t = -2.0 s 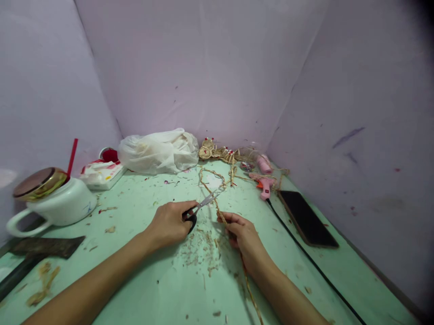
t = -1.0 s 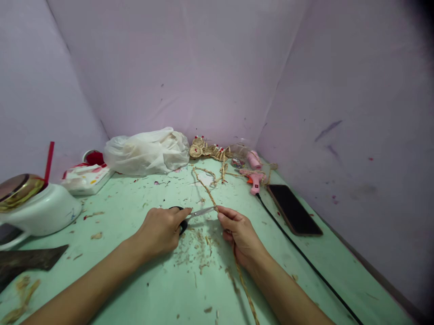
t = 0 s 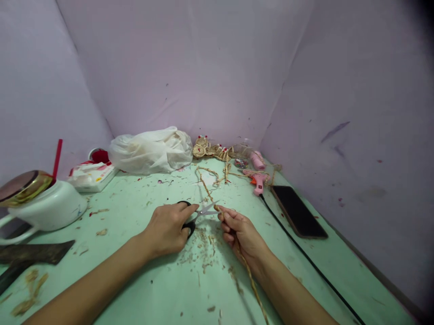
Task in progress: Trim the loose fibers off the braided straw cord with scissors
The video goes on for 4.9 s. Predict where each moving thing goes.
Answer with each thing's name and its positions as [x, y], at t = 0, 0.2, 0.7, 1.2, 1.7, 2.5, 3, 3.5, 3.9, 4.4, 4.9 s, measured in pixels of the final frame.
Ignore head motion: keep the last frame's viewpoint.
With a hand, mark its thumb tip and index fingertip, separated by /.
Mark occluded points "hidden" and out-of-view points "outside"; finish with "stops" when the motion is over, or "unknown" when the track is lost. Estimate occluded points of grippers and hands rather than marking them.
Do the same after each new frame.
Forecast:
black-handled scissors: [198, 214] [200, 211] [202, 212] [200, 209] [195, 209] [200, 214] [189, 198] [176, 195] [179, 202] [186, 221] [190, 225]
braided straw cord: [218, 210] [217, 213] [217, 214] [217, 212] [216, 211] [214, 216] [215, 214] [209, 224] [211, 220] [209, 219] [209, 226]
left hand: [184, 226]/[198, 207] [186, 224]/[200, 205] [188, 226]/[204, 205] [186, 221]/[200, 207] [184, 223]/[196, 203] [186, 226]/[202, 208] [181, 211]/[191, 200] [171, 207]/[178, 193] [169, 218]/[180, 207] [173, 241]/[185, 218] [177, 242]/[192, 216]
right hand: [221, 214]/[218, 208] [219, 215]/[216, 212] [218, 216]/[216, 214] [218, 216]/[216, 211] [217, 212]/[214, 210] [215, 217]/[216, 220] [215, 216]/[211, 212] [215, 236]/[212, 235] [213, 219]/[207, 223] [212, 225]/[208, 220] [211, 230]/[203, 221]

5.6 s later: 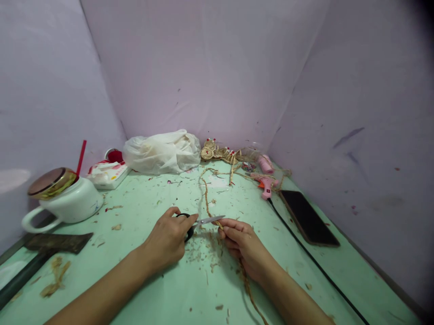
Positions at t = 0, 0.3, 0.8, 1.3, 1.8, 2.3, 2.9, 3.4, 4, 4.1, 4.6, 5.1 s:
black-handled scissors: [199, 223] [189, 209] [195, 220] [196, 223] [191, 218] [201, 228] [200, 226] [196, 224] [198, 224] stops
braided straw cord: [220, 227] [221, 231] [223, 221] [222, 221] [223, 222] [227, 221] stops
left hand: [180, 233]/[200, 218] [183, 223]/[191, 207] [182, 234]/[196, 215] [181, 235]/[198, 218] [179, 232]/[196, 218] [182, 240]/[198, 220] [181, 239]/[200, 221] [181, 236]/[196, 220] [180, 237]/[197, 218] [180, 238]/[198, 218] [183, 235]/[199, 218] [183, 234]/[199, 220]
right hand: [220, 230]/[215, 226] [223, 223]/[215, 227] [221, 226]/[217, 219] [220, 227]/[218, 222] [220, 226]/[218, 221] [225, 223]/[223, 221] [224, 222]/[221, 221] [222, 223]/[221, 223] [228, 223]/[223, 216] stops

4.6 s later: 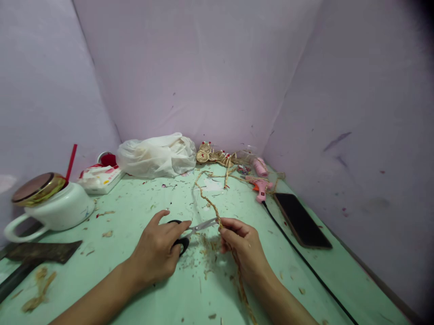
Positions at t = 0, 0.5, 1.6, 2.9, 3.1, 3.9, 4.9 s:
black-handled scissors: [193, 230] [193, 231] [189, 226] [196, 233] [196, 234] [182, 217] [199, 229]
braided straw cord: [220, 225] [220, 225] [220, 222] [211, 236] [211, 236] [214, 233] [213, 230]
left hand: [175, 242]/[192, 224] [176, 241]/[192, 225] [178, 242]/[188, 224] [177, 246]/[201, 225] [177, 245]/[199, 226] [173, 231]/[184, 218] [182, 245]/[199, 224]
right hand: [219, 228]/[216, 222] [218, 229]/[216, 222] [221, 223]/[217, 220] [211, 241]/[206, 235] [211, 241]/[206, 236] [215, 243]/[210, 232] [212, 232]/[207, 230]

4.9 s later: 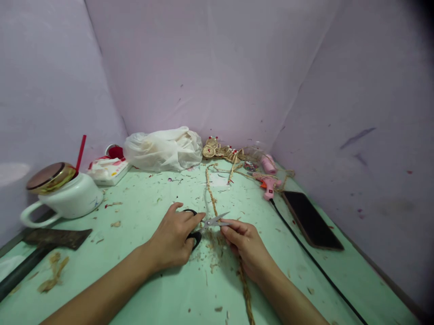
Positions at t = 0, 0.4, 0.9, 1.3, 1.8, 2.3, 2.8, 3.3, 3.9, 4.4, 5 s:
black-handled scissors: [205, 223] [205, 222] [184, 205] [186, 208] [180, 204] [179, 201] [182, 202] [198, 228] [198, 230] [191, 219] [197, 226]
braided straw cord: [220, 225] [221, 222] [219, 224] [207, 238] [197, 244] [196, 234] [206, 226] [215, 227] [213, 231] [215, 230] [217, 225]
left hand: [189, 238]/[206, 218] [186, 232]/[205, 218] [190, 219]/[187, 208] [198, 220]/[190, 209] [191, 219]/[185, 204] [192, 214]/[183, 199] [192, 217]/[188, 208] [181, 244]/[201, 225] [179, 244]/[200, 226] [180, 232]/[196, 219] [183, 241]/[199, 221]
right hand: [220, 227]/[214, 225] [220, 225]/[216, 226] [220, 234]/[214, 221] [210, 251]/[202, 240] [203, 268]/[201, 265] [201, 241]/[193, 240] [206, 236]/[206, 233] [217, 235]/[213, 228] [215, 237]/[210, 232] [217, 235]/[215, 230] [219, 229]/[213, 225]

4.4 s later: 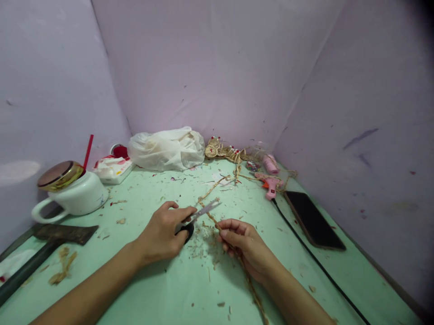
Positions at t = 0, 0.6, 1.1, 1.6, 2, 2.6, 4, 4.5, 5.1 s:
black-handled scissors: [195, 217] [201, 224] [201, 225] [202, 225] [204, 227] [194, 209] [199, 218] [207, 221] [202, 215]
braided straw cord: [218, 227] [220, 223] [218, 225] [219, 224] [216, 229] [220, 226] [231, 213] [229, 215] [231, 219]
left hand: [184, 229]/[200, 217] [187, 238]/[202, 219] [182, 239]/[204, 221] [184, 239]/[204, 223] [187, 243]/[206, 222] [184, 223]/[195, 212] [186, 231]/[200, 211] [193, 232]/[209, 214] [194, 227]/[205, 214]
right hand: [220, 232]/[218, 227] [222, 226]/[216, 223] [219, 229]/[212, 225] [221, 229]/[214, 224] [216, 232]/[210, 227] [221, 232]/[218, 228] [232, 223]/[224, 205] [238, 228]/[226, 211] [233, 232]/[220, 211]

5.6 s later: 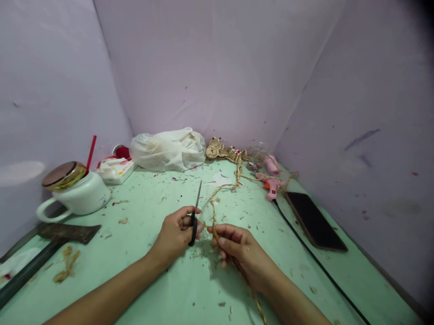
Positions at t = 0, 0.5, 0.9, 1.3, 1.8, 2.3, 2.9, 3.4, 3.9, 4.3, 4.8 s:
black-handled scissors: [195, 212] [207, 204] [206, 193] [204, 195] [205, 227] [207, 231] [205, 233] [191, 213] [202, 227] [202, 232] [195, 220]
braided straw cord: [216, 232] [214, 237] [220, 224] [216, 224] [222, 223] [222, 230] [221, 232] [223, 225] [221, 223] [215, 232] [218, 229]
left hand: [204, 226]/[200, 212] [218, 213]/[213, 206] [219, 202]/[210, 191] [215, 205]/[208, 196] [187, 245]/[206, 222] [190, 247]/[209, 223] [184, 248]/[207, 224] [184, 229]/[195, 215] [185, 243]/[204, 220] [180, 247]/[206, 224] [185, 232]/[198, 219]
right hand: [215, 240]/[210, 233] [214, 246]/[206, 240] [221, 226]/[213, 228] [215, 233]/[213, 234] [223, 229]/[221, 228] [222, 235]/[218, 228] [219, 238]/[216, 235] [224, 235]/[220, 227] [222, 228]/[215, 223] [217, 240]/[207, 236] [220, 233]/[214, 232]

